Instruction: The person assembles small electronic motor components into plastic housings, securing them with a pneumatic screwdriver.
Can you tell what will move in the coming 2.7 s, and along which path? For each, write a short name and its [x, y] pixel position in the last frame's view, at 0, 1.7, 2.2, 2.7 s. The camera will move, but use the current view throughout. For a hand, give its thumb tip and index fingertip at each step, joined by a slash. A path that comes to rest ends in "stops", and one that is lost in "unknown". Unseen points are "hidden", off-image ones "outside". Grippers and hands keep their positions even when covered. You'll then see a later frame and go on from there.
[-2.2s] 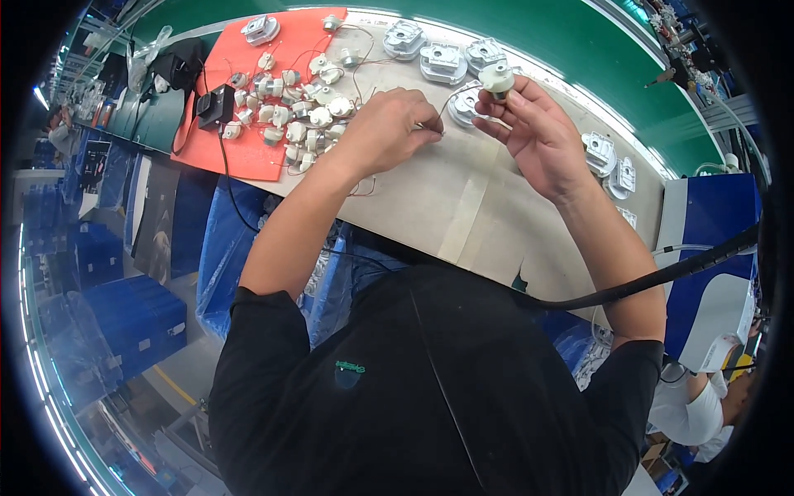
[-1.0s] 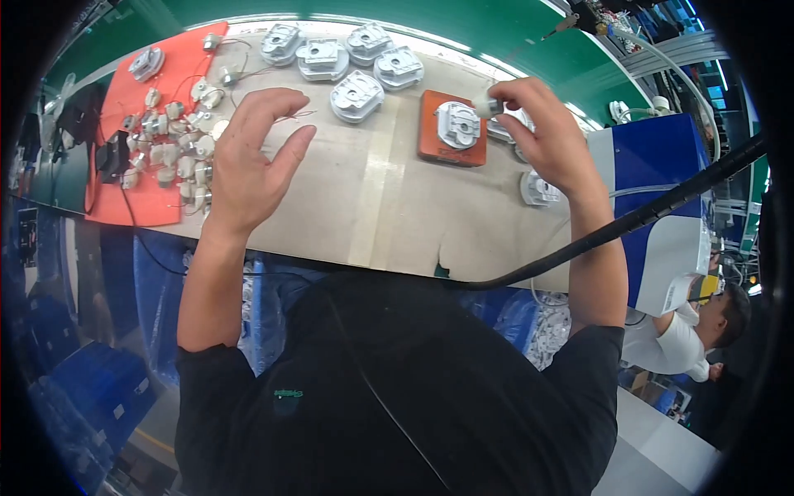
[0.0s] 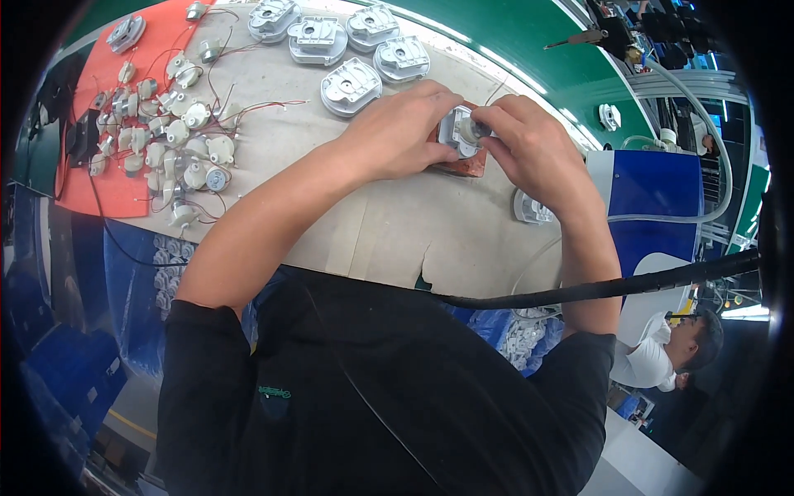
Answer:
black pneumatic screwdriver: [651, 27] [643, 51] [618, 104] [604, 99]
left hand: [449, 155]/[459, 105] [436, 141]/[446, 107] [438, 140]/[449, 105] [443, 140]/[450, 106]

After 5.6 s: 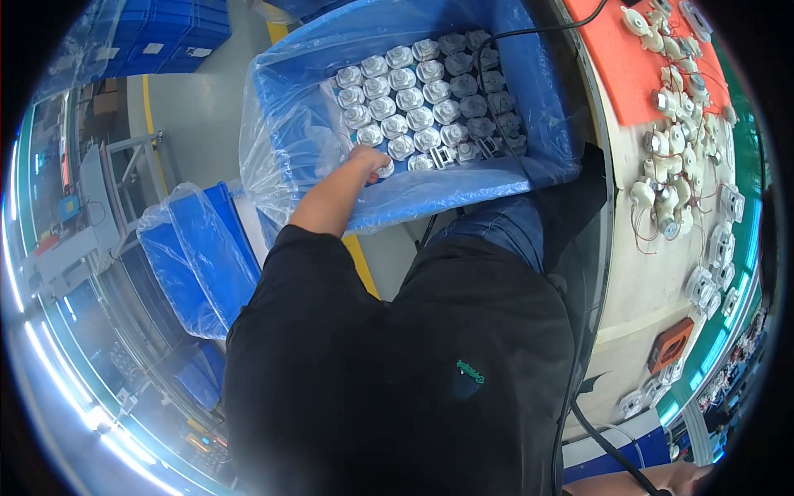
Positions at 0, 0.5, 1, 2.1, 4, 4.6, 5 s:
white plastic housing: [731, 301] [731, 301] [731, 301] [688, 308] [685, 343] [684, 347] [683, 350]
small wired motor with cream gearbox: hidden hidden hidden hidden [720, 218] [682, 376] [690, 381]
left hand: [389, 161]/[377, 163] [383, 163]/[370, 162] [362, 154]/[351, 145] [692, 337]/[705, 306] [730, 232]/[727, 192] [689, 377]/[696, 360] [680, 367]/[696, 349]

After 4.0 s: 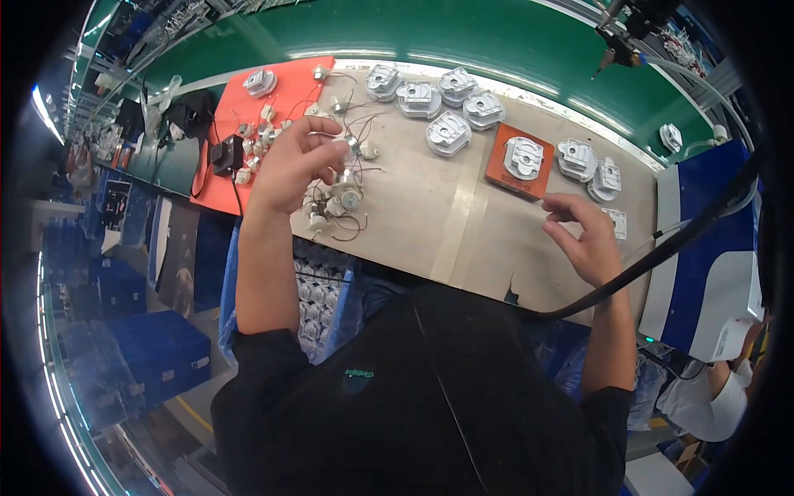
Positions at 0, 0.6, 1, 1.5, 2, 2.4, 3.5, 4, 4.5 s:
black pneumatic screwdriver: [643, 21] [643, 21] [643, 21] [643, 21] [643, 21] [643, 21] [642, 93] [616, 100] [605, 99]
white plastic housing: [524, 157] [530, 158] [535, 159] [536, 168] [540, 169] [540, 165] [532, 165] stops
small wired motor with cream gearbox: [346, 148] [480, 201] [564, 151] [540, 154] stops
left hand: [343, 143]/[337, 130] [468, 196]/[476, 172] [533, 175]/[529, 142] [524, 173]/[530, 145] [524, 170]/[534, 146] [523, 169]/[536, 142] [515, 167]/[527, 142] stops
right hand: [549, 226]/[550, 199] [494, 211]/[509, 162] [567, 169]/[569, 144] [546, 160]/[543, 140] [546, 162]/[542, 143] [548, 162]/[546, 138] [664, 9]/outside [642, 33]/[641, 18] [676, 38]/[652, 24]

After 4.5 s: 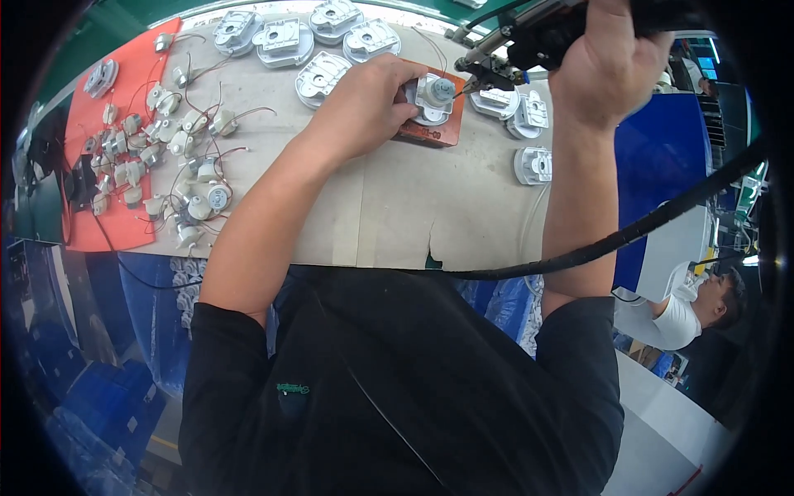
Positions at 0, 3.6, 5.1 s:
left hand: [409, 105]/[426, 73] [161, 316]/[159, 305] [462, 105]/[440, 57]

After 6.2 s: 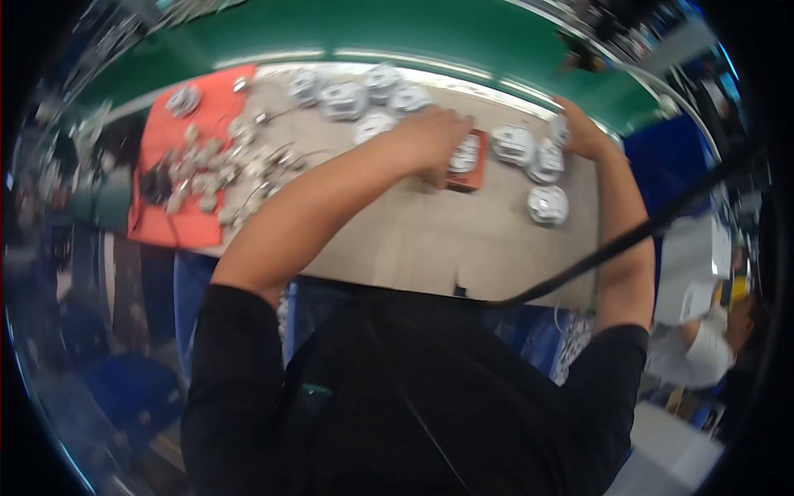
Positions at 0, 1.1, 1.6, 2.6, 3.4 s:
white plastic housing: [560, 129] [571, 155] stops
small wired motor with cream gearbox: hidden [278, 141] [328, 139] [486, 153] [477, 145]
left hand: [432, 186]/[465, 124] [276, 153]/[274, 128] [218, 147]/[218, 129] [489, 170]/[479, 142] [452, 161]/[465, 134]
right hand: [561, 147]/[553, 98] [601, 198]/[599, 139] [590, 216]/[593, 178] [492, 174]/[493, 134] [478, 152]/[476, 132]

